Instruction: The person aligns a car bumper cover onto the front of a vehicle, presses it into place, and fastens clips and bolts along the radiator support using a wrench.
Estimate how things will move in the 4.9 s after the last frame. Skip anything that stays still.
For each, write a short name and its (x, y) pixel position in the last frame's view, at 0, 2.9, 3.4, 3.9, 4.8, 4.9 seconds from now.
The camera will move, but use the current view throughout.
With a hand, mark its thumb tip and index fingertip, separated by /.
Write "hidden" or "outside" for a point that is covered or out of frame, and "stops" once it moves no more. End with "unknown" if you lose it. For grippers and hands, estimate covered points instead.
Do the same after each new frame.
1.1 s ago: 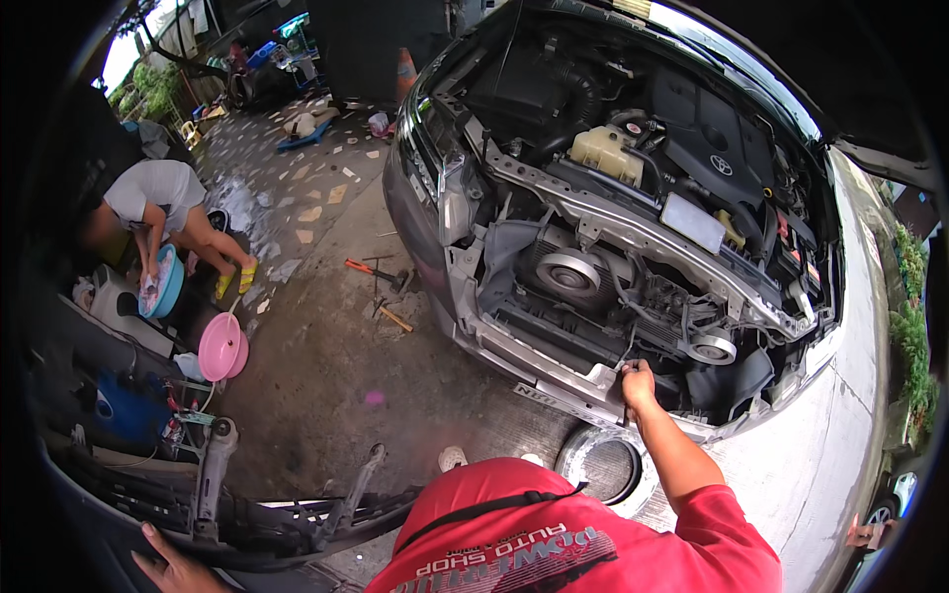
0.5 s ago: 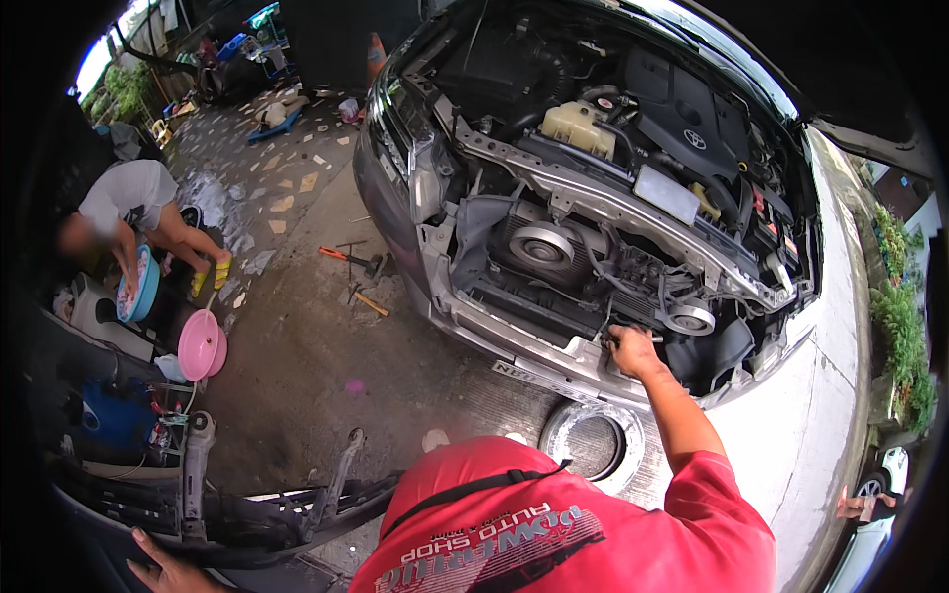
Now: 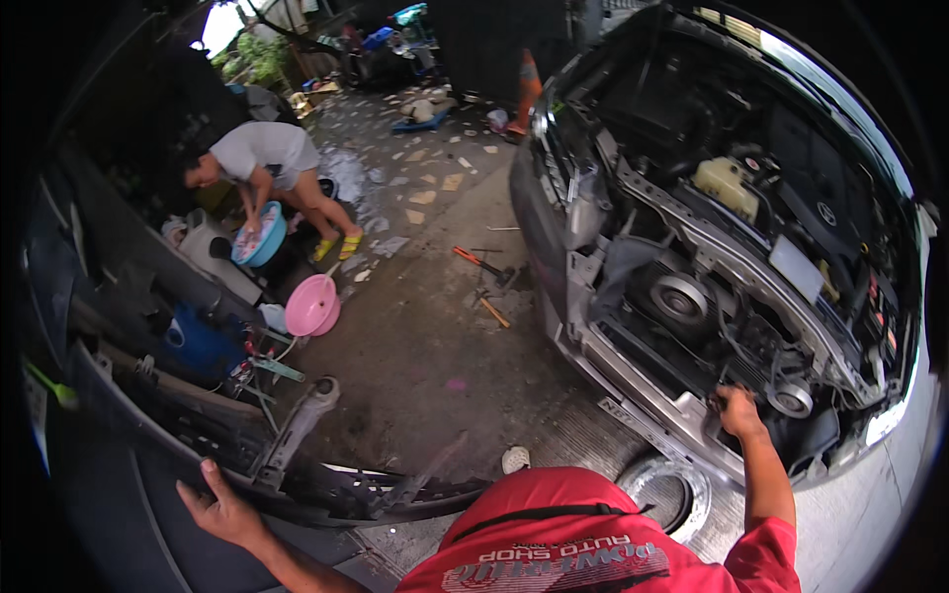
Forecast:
gray and chrome car grille panel: (338, 489) (540, 476) (566, 482) (596, 566) (598, 580) (595, 578)
metal socket wrench: (716, 403) (578, 543) (591, 578) outside hidden hidden
right hand: (717, 404)/(712, 400) (570, 548)/(580, 534) (630, 569)/(627, 548) outside outside outside

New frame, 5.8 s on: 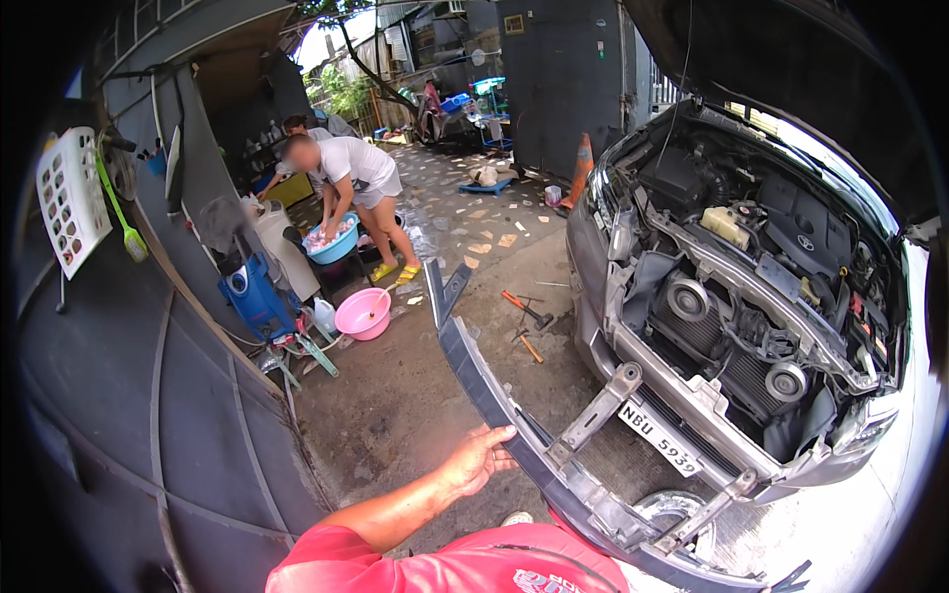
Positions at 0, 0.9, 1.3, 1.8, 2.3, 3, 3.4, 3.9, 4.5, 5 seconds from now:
gray and chrome car grille panel: (605, 516) (599, 514) (593, 509) (589, 502) (594, 504) (598, 517) (597, 511) (601, 513) (611, 520) (642, 506)
left hand: (510, 429)/(517, 426) (515, 426)/(524, 425) (501, 422)/(509, 422) (503, 404)/(503, 415) (509, 402)/(520, 401) (517, 416)/(523, 416) (512, 422)/(519, 421) (516, 422)/(523, 420) (522, 419)/(537, 426) (568, 408)/(583, 412)
right hand: (768, 571)/(759, 563) (763, 587)/(756, 579) outside outside outside outside outside/(757, 588) outside/(756, 589) outside outside

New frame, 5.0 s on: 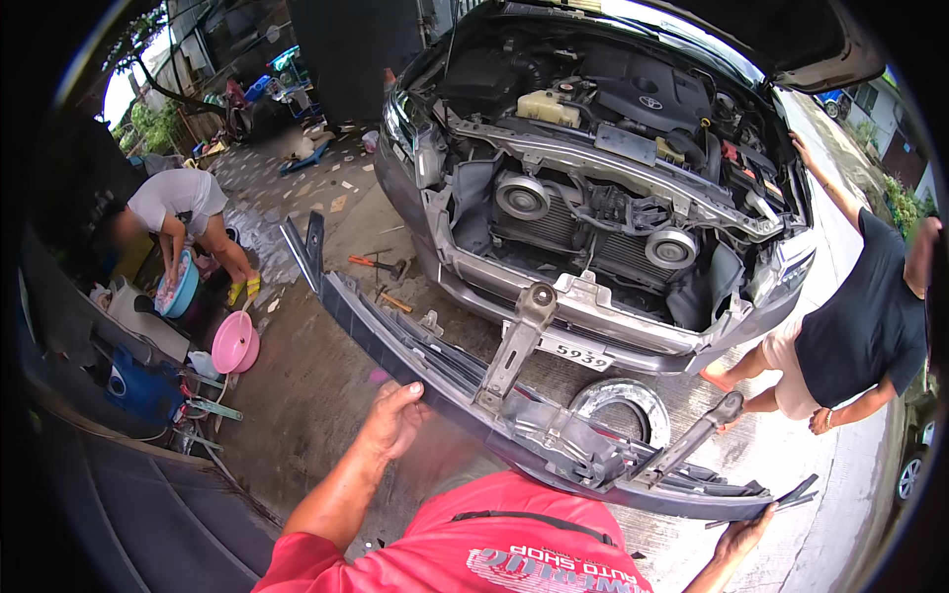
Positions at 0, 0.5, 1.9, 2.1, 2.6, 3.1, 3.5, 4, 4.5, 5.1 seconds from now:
gray and chrome car grille panel: (556, 442) (552, 378) (578, 320) (580, 315) (575, 306) (579, 316) (585, 314) (587, 307) (581, 322) (581, 339)
metal socket wrench: (722, 522) (724, 471) hidden hidden hidden hidden hidden hidden hidden (729, 398)
left hand: (415, 381)/(439, 374) (438, 320)/(456, 325) (438, 276)/(450, 285) (440, 270)/(450, 279) (430, 268)/(444, 277) (431, 285)/(445, 291) (407, 287)/(421, 294) (405, 276)/(421, 281) (419, 271)/(439, 273) (432, 284)/(452, 287)
right hand: (775, 506)/(768, 489) (774, 443)/(763, 437) (755, 359)/(746, 369) (755, 358)/(746, 368) (762, 349)/(750, 359) (765, 350)/(755, 360) (767, 348)/(757, 359) (776, 349)/(763, 360) (768, 368)/(765, 373) (762, 363)/(761, 367)

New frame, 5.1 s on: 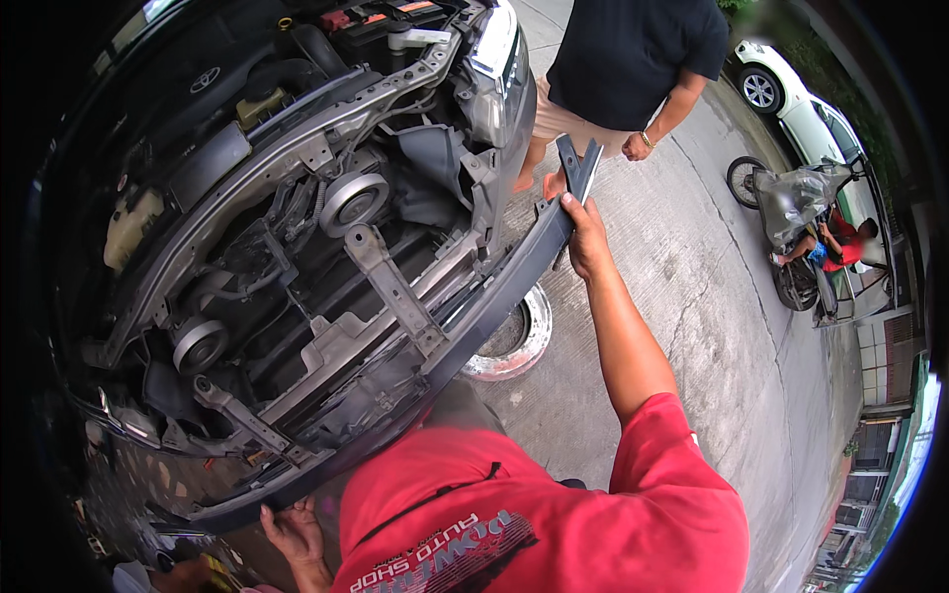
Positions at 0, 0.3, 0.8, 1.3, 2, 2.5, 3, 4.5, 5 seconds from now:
gray and chrome car grille panel: (383, 412) (371, 401) (340, 390) (327, 374) (343, 369) (353, 363) (346, 358) (324, 344) (324, 364)
metal socket wrench: (560, 255) (554, 242) (542, 226) (532, 210) (540, 203) (548, 206) (554, 212) (519, 168) (496, 284)
left hand: (260, 509)/(267, 480) (259, 502)/(266, 475) (237, 489)/(248, 468) (220, 468)/(235, 453) (231, 461)/(254, 449) (219, 443)/(245, 429) (207, 430)/(234, 417) (184, 423)/(202, 419) (196, 425)/(223, 450)
right hand: (565, 197)/(563, 191) (555, 180)/(550, 179) (535, 158)/(534, 167) (508, 149)/(517, 166) (519, 141)/(521, 157) (528, 139)/(530, 157) (532, 141)/(532, 157) (504, 168)/(519, 161) (481, 286)/(509, 263)

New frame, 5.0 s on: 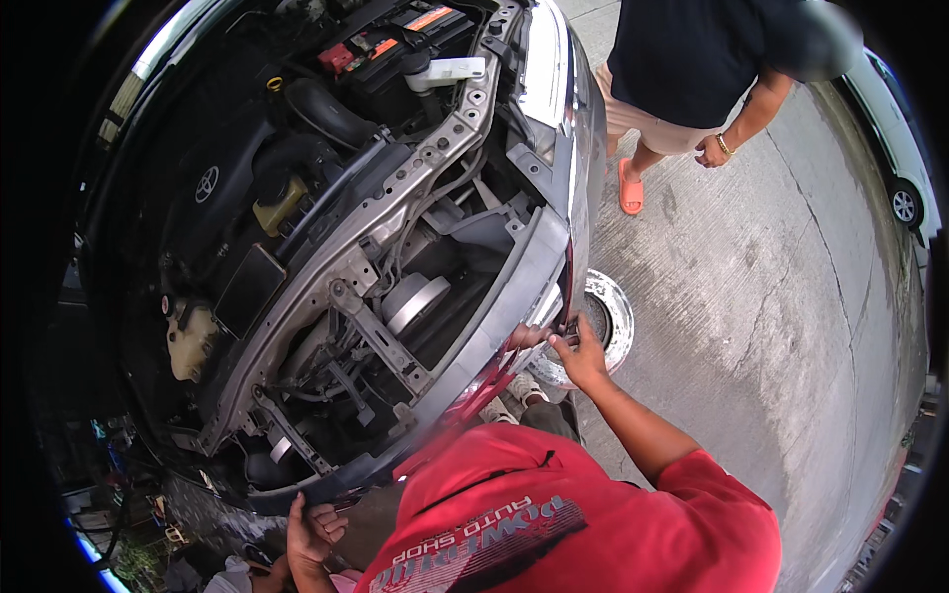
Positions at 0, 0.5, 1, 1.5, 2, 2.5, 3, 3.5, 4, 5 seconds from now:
gray and chrome car grille panel: (408, 442) (440, 421) (456, 392) (462, 381) (489, 352) (466, 361) (482, 361) (529, 338) (509, 354) (382, 460)
metal socket wrench: (568, 335) (551, 332) (537, 333) (550, 330) (562, 327) (574, 325) (595, 304) (623, 278) (608, 195) hidden
left hand: (302, 498)/(328, 510) (421, 406)/(391, 341) (474, 318)/(469, 236) (477, 317)/(463, 242) (467, 286)/(427, 226) (470, 283)/(422, 224) (482, 280)/(446, 222) (507, 266)/(464, 233) (520, 258)/(498, 230) (315, 514)/(324, 517)
right hand: (553, 339)/(580, 309) (534, 329)/(562, 311) (523, 329)/(542, 321) (533, 323)/(522, 315) (540, 330)/(523, 317) (566, 320)/(567, 315) (581, 310)/(579, 308) (587, 273)/(608, 265) (575, 200)/(593, 193) (385, 363)/(355, 329)

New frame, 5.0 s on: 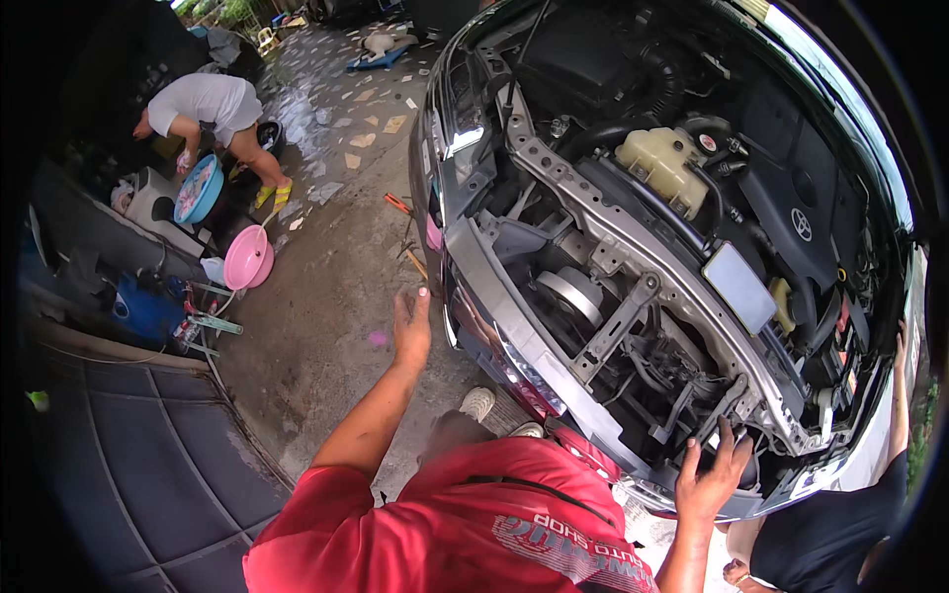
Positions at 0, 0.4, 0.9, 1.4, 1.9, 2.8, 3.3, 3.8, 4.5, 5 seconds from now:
gray and chrome car grille panel: (564, 415) (545, 391) (506, 346) (485, 332) (498, 344) (484, 315) (533, 359) (604, 432) (609, 447) (579, 438)
metal socket wrench: hidden hidden hidden hidden hidden hidden hidden (712, 527) (676, 533) (611, 506)
left hand: (422, 290)/(402, 288) (436, 317)/(456, 318) (451, 310)/(478, 313) (450, 305)/(481, 306) (450, 310)/(475, 317) (482, 195)/(434, 163) (468, 196)/(430, 163) (597, 385)/(639, 345) (583, 421)/(623, 366) (427, 313)/(447, 322)
right hand: (698, 443)/(727, 421) (504, 323)/(521, 272) (496, 302)/(538, 263) (487, 292)/(527, 277) (492, 293)/(526, 276) (491, 292)/(536, 274) (621, 259)/(625, 231) (707, 527)/(720, 520) (667, 535)/(683, 522) (618, 506)/(616, 495)

